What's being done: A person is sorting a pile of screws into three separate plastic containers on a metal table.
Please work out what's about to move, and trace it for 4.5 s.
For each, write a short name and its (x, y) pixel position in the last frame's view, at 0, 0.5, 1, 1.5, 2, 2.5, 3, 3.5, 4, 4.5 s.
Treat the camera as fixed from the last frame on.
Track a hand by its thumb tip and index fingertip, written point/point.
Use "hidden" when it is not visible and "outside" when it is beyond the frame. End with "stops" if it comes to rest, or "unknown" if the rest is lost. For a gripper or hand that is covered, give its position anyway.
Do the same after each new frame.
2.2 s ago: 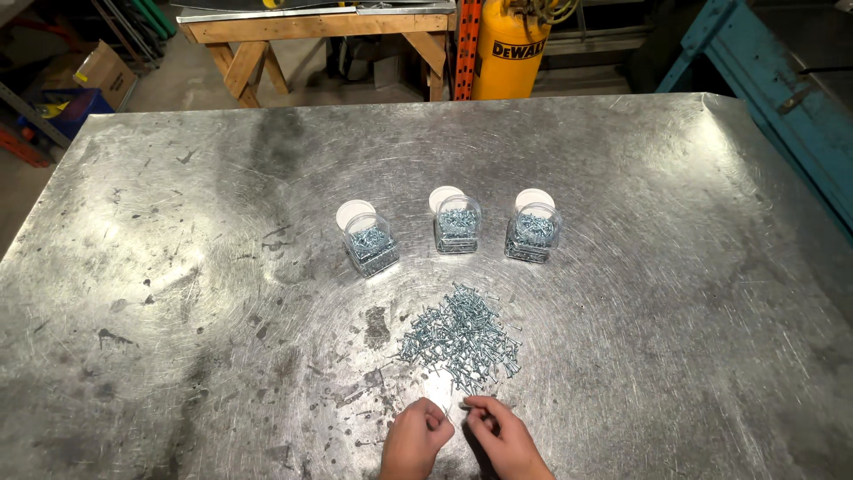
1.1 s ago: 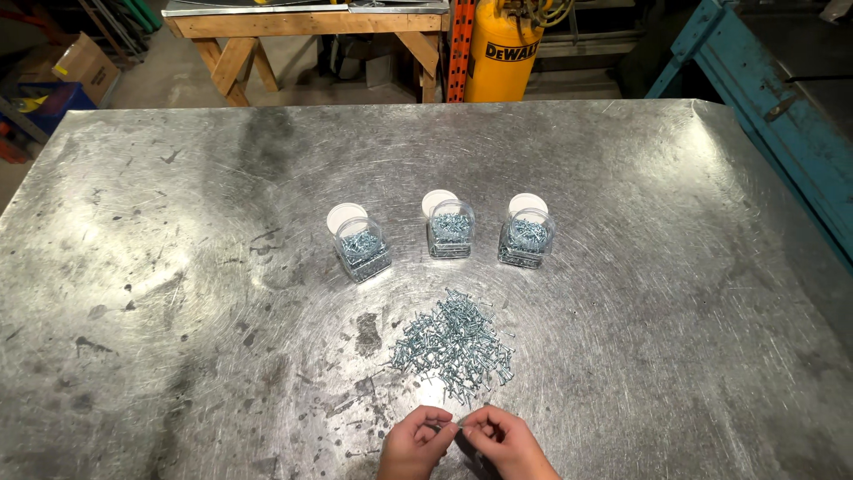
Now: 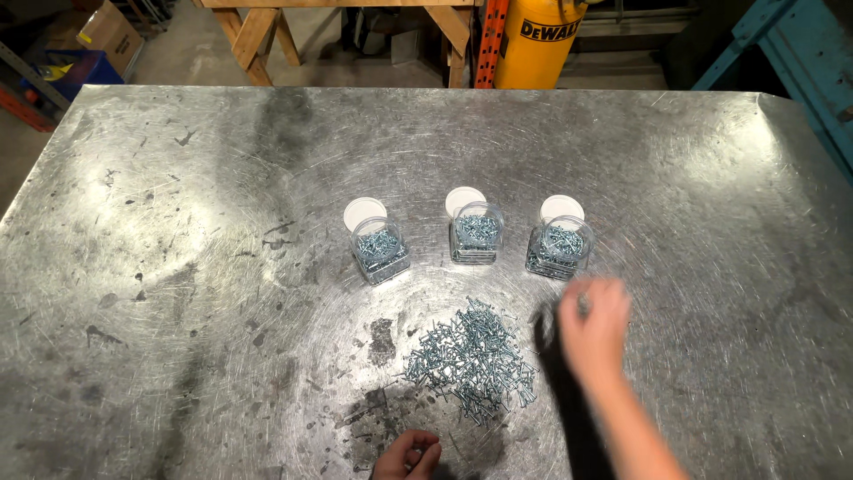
small silver screw: hidden hidden (491, 395) (474, 420) (478, 432) (482, 441) (589, 256) (580, 232) hidden hidden
left hand: (438, 448)/(437, 443) (449, 455)/(448, 455) (446, 461)/(445, 465) (466, 448)/(468, 435) (471, 439)/(474, 437) (467, 436)/(472, 425) (452, 446)/(453, 442) (445, 444)/(446, 442) (448, 450)/(450, 448) (448, 452)/(450, 456)
right hand: (565, 299)/(563, 299) (484, 397)/(495, 397) (494, 397)/(497, 402) (486, 425)/(479, 414) (486, 438)/(481, 427) (488, 439)/(486, 441) (599, 262)/(598, 266) (585, 242)/(584, 235) (500, 401)/(506, 393) (503, 401)/(503, 406)

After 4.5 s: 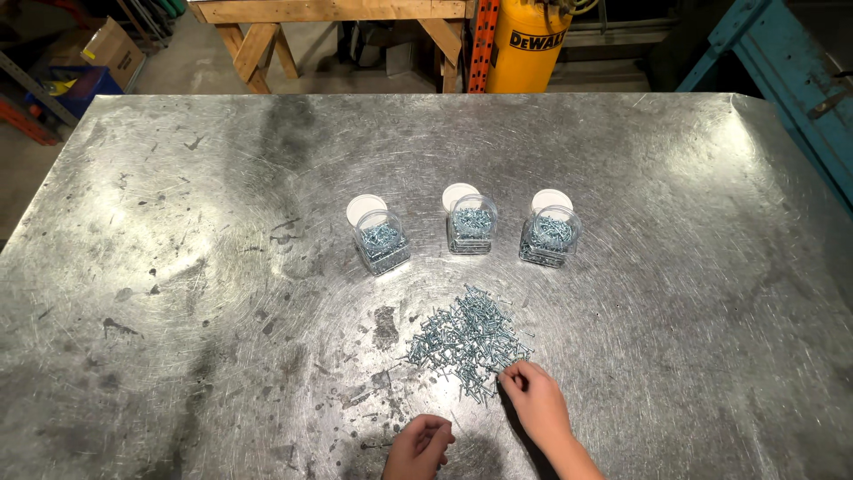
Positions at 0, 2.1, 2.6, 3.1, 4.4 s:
small silver screw: hidden hidden hidden (479, 398) (470, 431)
left hand: (449, 428)/(451, 432) (389, 230)/(387, 239) (382, 303)/(384, 311) (433, 426)/(431, 419) (461, 432)/(459, 438)

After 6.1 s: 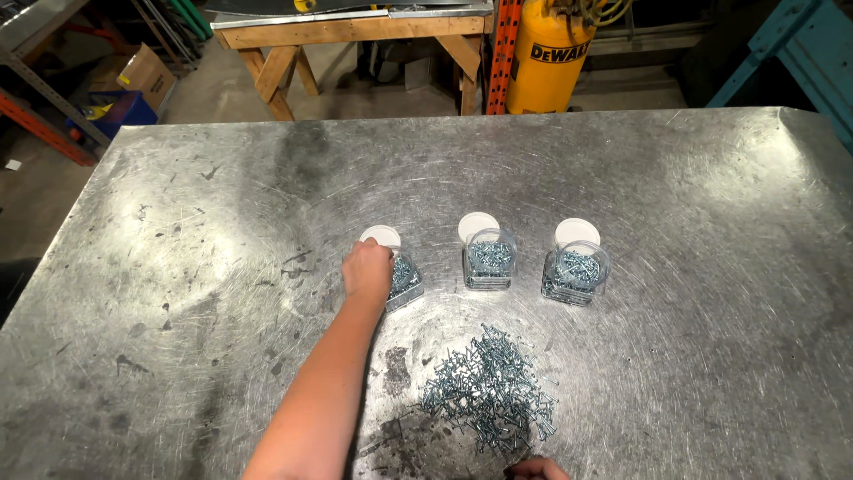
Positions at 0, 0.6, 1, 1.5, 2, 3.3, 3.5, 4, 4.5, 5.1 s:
small silver screw: hidden hidden hidden (456, 430) (504, 457) (599, 267) (598, 263) hidden hidden hidden
left hand: (389, 260)/(385, 265) (432, 427)/(438, 417) (420, 433)/(443, 415) (455, 440)/(462, 431) (498, 467)/(498, 461) (476, 478)/(471, 454) (471, 479)/(465, 456) (466, 469)/(464, 451) (464, 479)/(465, 466) (465, 477)/(466, 465)
right hand: (515, 467)/(511, 462) outside/(494, 475) outside outside/(501, 477) (512, 466)/(505, 454) (606, 275)/(605, 278) (605, 267)/(600, 269) (525, 434)/(534, 428) (512, 452)/(522, 454) (512, 449)/(513, 443)

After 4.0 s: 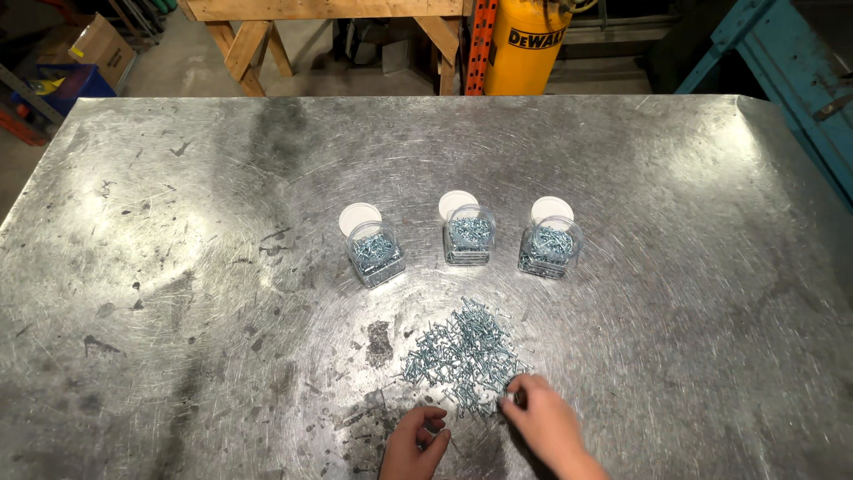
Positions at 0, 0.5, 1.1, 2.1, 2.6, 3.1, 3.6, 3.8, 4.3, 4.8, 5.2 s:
small silver screw: hidden hidden (488, 404) (483, 431) (479, 430) (383, 330) hidden hidden hidden hidden hidden
left hand: (447, 431)/(445, 415) (445, 440)/(446, 428) (446, 438)/(447, 427) (477, 439)/(479, 436) (472, 436)/(474, 434) (376, 331)/(383, 331) (345, 241)/(349, 245) (345, 241)/(344, 243) (386, 418)/(393, 411) (422, 430)/(426, 429) (438, 426)/(440, 427)
right hand: (503, 395)/(511, 391) (491, 414)/(500, 416) (490, 413)/(491, 407) (495, 434)/(492, 433) (488, 433)/(480, 429) (485, 438)/(474, 431) (474, 449)/(470, 444) (480, 449)/(474, 444) (465, 424)/(473, 422) (472, 410)/(475, 418) (474, 415)/(481, 414)

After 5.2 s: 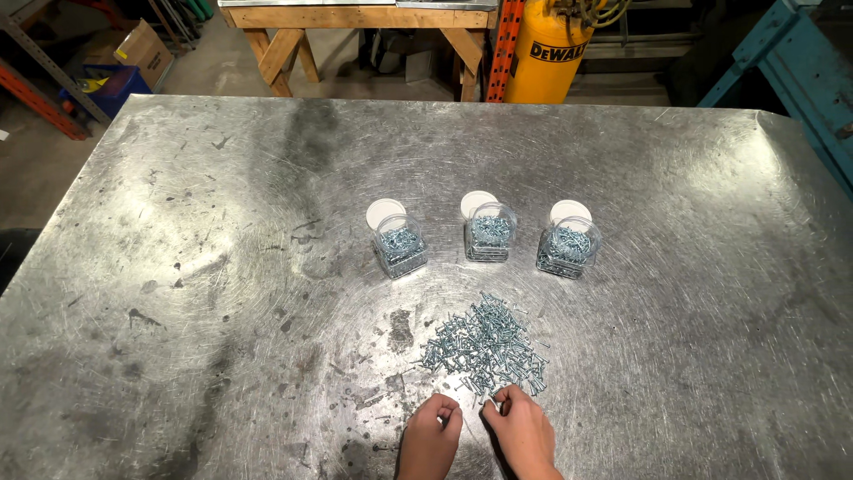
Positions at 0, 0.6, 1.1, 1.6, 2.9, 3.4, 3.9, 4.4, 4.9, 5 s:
small silver screw: hidden (498, 405) (487, 423) (481, 437) (504, 223) (486, 222) hidden hidden hidden hidden
left hand: (456, 415)/(457, 416) (450, 420)/(452, 424) (467, 423)/(470, 413) (475, 436)/(482, 429) unknown
right hand: (491, 407)/(497, 407) (498, 409)/(502, 414) (491, 430)/(493, 435) (486, 441)/(485, 447) (510, 225)/(508, 237) (487, 220)/(488, 220) (521, 374)/(519, 367) (504, 405)/(508, 404) (498, 406)/(497, 405) (496, 410)/(496, 404)

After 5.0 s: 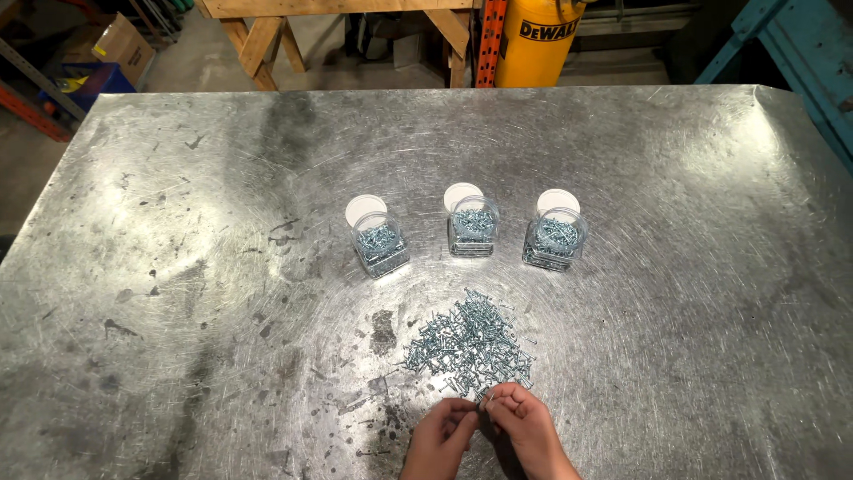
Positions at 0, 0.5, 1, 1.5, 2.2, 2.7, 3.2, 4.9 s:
small silver screw: (484, 399) (479, 412) (473, 417) (511, 262) hidden hidden hidden hidden
small silver screw: hidden hidden hidden hidden hidden (506, 425) (492, 416) (487, 210)
left hand: (474, 417)/(476, 410) (475, 415)/(476, 412) (468, 417)/(466, 414) (454, 405)/(454, 407) (445, 421)/(445, 422) (457, 434)/(460, 436) (472, 442)/(472, 441) unknown
right hand: (486, 406)/(485, 400) (482, 421)/(480, 410) (479, 422)/(479, 424) (509, 267)/(507, 271) (514, 277)/(513, 276) (505, 436)/(512, 425) (496, 428)/(490, 415) (490, 212)/(491, 213)

